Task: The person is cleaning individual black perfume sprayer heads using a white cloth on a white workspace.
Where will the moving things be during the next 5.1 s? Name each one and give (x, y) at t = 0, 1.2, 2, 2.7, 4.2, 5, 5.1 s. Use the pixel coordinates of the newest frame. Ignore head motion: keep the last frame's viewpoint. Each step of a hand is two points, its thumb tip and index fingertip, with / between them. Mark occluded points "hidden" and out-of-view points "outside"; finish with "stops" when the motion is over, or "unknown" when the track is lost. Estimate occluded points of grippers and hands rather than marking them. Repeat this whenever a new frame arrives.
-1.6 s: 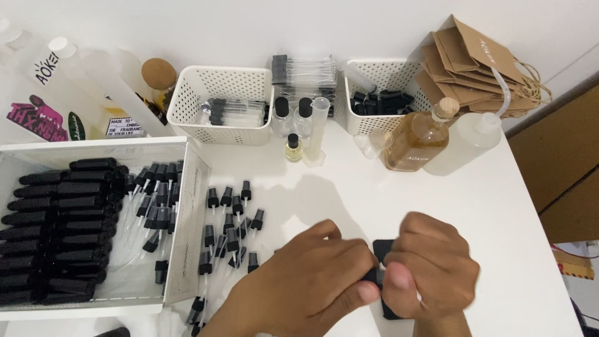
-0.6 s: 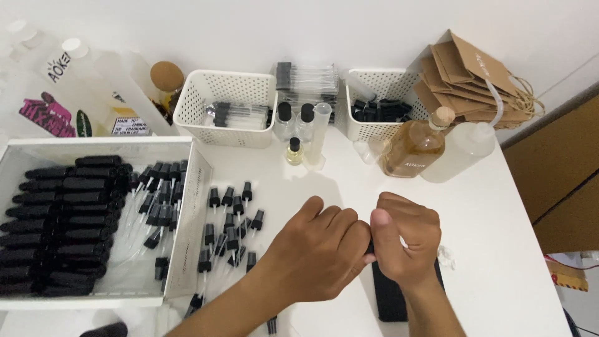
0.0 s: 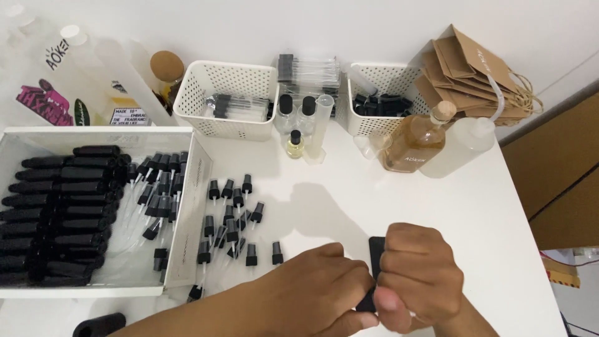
black sprayer head with dip tube: (368, 300) (318, 233) (330, 306) (307, 205) (328, 207) (326, 202) (326, 201)
white cloth: hidden (331, 248) (331, 248) (331, 248) (335, 201) (332, 212) (332, 213)
small clear sprayer cap: hidden (329, 231) hidden hidden (317, 274) stops
left hand: (375, 312)/(352, 294) (319, 240)/(318, 230) (336, 316)/(326, 307) (293, 204)/(327, 209) (320, 197)/(327, 207) (314, 202)/(322, 210) (316, 207)/(323, 210)
right hand: (382, 285)/(401, 292) (363, 217)/(350, 224) (333, 282)/(356, 308) (311, 287)/(320, 270) (365, 206)/(350, 193) (342, 212)/(331, 197) (346, 215)/(334, 200)

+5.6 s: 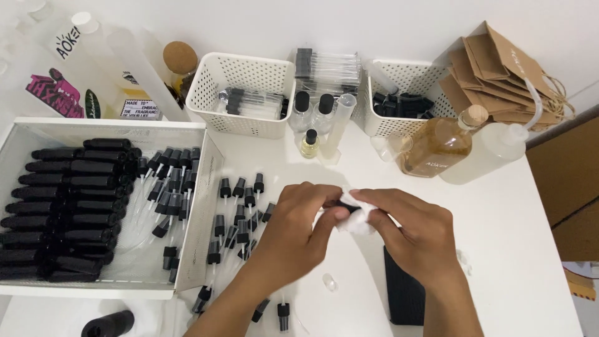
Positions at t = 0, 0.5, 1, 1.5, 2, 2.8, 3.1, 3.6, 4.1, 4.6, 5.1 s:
black sprayer head with dip tube: (344, 207) (342, 186) (347, 190) (348, 191) (358, 198) (321, 172) (316, 172) (311, 171) (351, 200) (340, 198) (359, 215)
white cloth: (357, 214) (364, 196) (383, 188) (356, 196) (386, 193) (376, 247) (372, 269) stops
small clear sprayer cap: (329, 282) (329, 282) (329, 282) (329, 282) (329, 282) (329, 282) (322, 289) (309, 301) (377, 198) (341, 189) (359, 204)
left hand: (342, 211)/(342, 203) (337, 193)/(335, 177) (343, 198)/(340, 183) (344, 197)/(344, 184) (342, 201)/(352, 198) (319, 186)/(320, 165) (316, 186)/(311, 167) (312, 185)/(308, 164) (349, 217)/(349, 193) (351, 224)/(338, 177) (350, 232)/(355, 191)
right hand: (372, 210)/(358, 193) (370, 189)/(370, 178) (378, 192)/(375, 184) (365, 200)/(349, 190) (396, 177)/(389, 212) (358, 272)/(355, 237) (335, 303)/(328, 281) (319, 298)/(317, 288) (381, 206)/(400, 191) (355, 215)/(353, 176) (362, 228)/(367, 187)

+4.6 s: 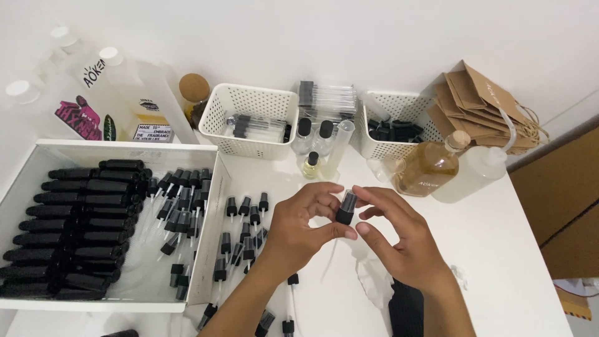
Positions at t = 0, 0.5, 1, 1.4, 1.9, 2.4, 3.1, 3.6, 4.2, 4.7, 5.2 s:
black sprayer head with dip tube: (345, 212) (363, 226) (354, 228) (349, 224) (351, 231) (363, 262) (364, 246) (183, 170) (202, 185) hidden hidden
small clear sprayer cap: (349, 199) (366, 210) (358, 209) (352, 208) (355, 215) (374, 237) (374, 224) (188, 169) hidden hidden hidden
black sprayer head with dip tube: (293, 278) (293, 278) (293, 278) (293, 278) (293, 278) (293, 278) (293, 278) (293, 278) (293, 278) (310, 242) (330, 198)
left hand: (355, 235)/(342, 193) (355, 242)/(358, 204) (351, 240)/(346, 205) (345, 234)/(339, 200) (340, 235)/(347, 208) (356, 271)/(360, 232) (356, 261)/(361, 219) (196, 178)/(186, 161) (214, 204)/(204, 196) (305, 274)/(299, 268) (332, 192)/(322, 178)
right hand: (359, 227)/(356, 191) (365, 238)/(369, 201) (361, 241)/(356, 202) (360, 236)/(351, 199) (354, 246)/(355, 204) (365, 276)/(372, 234) (365, 263)/(376, 230) (398, 244)/(400, 220) (400, 256)/(396, 233) (416, 256)/(412, 230) (364, 270)/(374, 245)

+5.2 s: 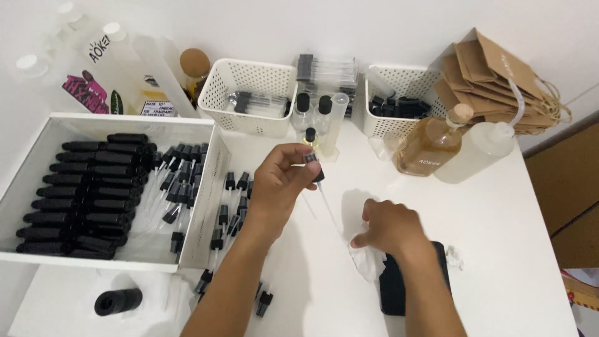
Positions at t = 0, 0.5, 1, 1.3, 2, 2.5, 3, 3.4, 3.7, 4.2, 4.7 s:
white cloth: (368, 259) (398, 166) (333, 205) (355, 211) (348, 202) (366, 192) (362, 200) (352, 217) hidden hidden hidden
black sprayer head with dip tube: (314, 169) (310, 162) (319, 163) (282, 143) (296, 146) (335, 176) (343, 186) (345, 193) (350, 204) hidden hidden
small clear sprayer cap: (310, 159) (307, 156) (311, 158) (275, 141) (290, 144) (349, 179) hidden hidden hidden hidden hidden
left hand: (316, 164)/(310, 151) (317, 165)/(304, 150) (321, 165)/(306, 153) (280, 145)/(267, 135) (296, 151)/(285, 137) (348, 191)/(340, 162) (354, 193)/(350, 174) (352, 202)/(342, 196) (354, 219)/(342, 229) (355, 214)/(355, 209) (351, 253)/(334, 253)
right hand: (356, 246)/(368, 223) (409, 155)/(418, 148) (339, 191)/(330, 182) (363, 194)/(353, 176) (355, 189)/(346, 174) (359, 181)/(354, 179) (358, 175)/(354, 191) (359, 174)/(355, 210) (370, 190)/(380, 223) (357, 189)/(380, 220) (361, 225)/(359, 271)

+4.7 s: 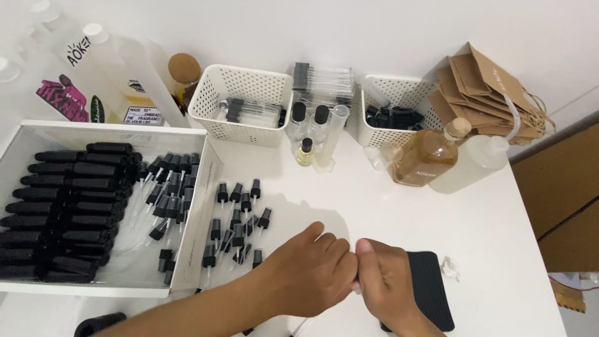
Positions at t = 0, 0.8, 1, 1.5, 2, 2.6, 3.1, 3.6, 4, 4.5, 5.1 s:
white cloth: hidden hidden hidden (385, 171) (356, 199) (334, 194) (350, 205) (365, 220) (361, 217) (363, 199) (372, 239)
black sprayer head with dip tube: hidden (316, 220) (331, 211) (354, 205) (339, 194) (321, 204) (337, 205) (353, 207) (333, 206) (337, 205) (309, 171)
left hand: (355, 270)/(336, 271) (315, 231)/(324, 206) (329, 226)/(335, 202) (350, 220)/(352, 201) (338, 206)/(335, 187) (330, 209)/(324, 210) (320, 200)/(333, 207) (340, 211)/(346, 202) (327, 204)/(330, 208) (331, 207)/(336, 206) (302, 179)/(314, 165)
right hand: (364, 241)/(363, 289) (337, 268)/(355, 251) (345, 267)/(359, 236) (400, 191)/(405, 182) (371, 211)/(363, 174) (342, 216)/(335, 185) (352, 220)/(357, 215) (365, 196)/(356, 240) (359, 209)/(359, 202) (366, 213)/(370, 216) (362, 254)/(381, 231)

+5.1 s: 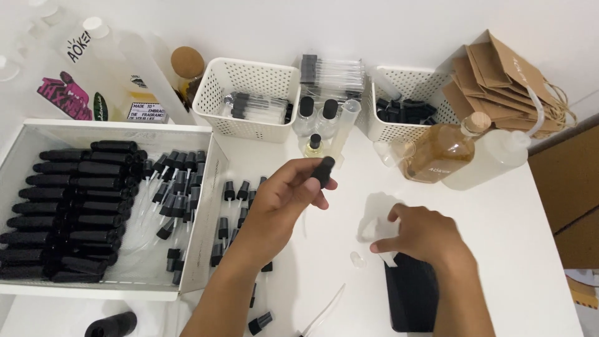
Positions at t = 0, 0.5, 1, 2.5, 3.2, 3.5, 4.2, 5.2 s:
white cloth: (385, 239) hidden hidden hidden (376, 236) (376, 236) (365, 203) (360, 237)
black sprayer head with dip tube: (322, 172) (308, 168) (308, 171) (289, 194) (321, 187) (331, 184) (322, 178) (337, 189)
small clear sprayer cap: (357, 258) (357, 258) (357, 258) (357, 258) (370, 191) hidden hidden hidden
left hand: (316, 182)/(328, 165) (296, 173)/(319, 170) (301, 179)/(317, 170) (287, 183)/(293, 177) (325, 194)/(320, 184) (330, 189)/(333, 183) (302, 166)/(326, 175) (336, 200)/(337, 190)
right hand: (375, 255)/(394, 231) (360, 262)/(363, 253) (361, 260)/(363, 252) (356, 256)/(359, 251) (374, 203)/(378, 190) (400, 210)/(390, 203) (369, 205)/(363, 197) (356, 239)/(362, 236)

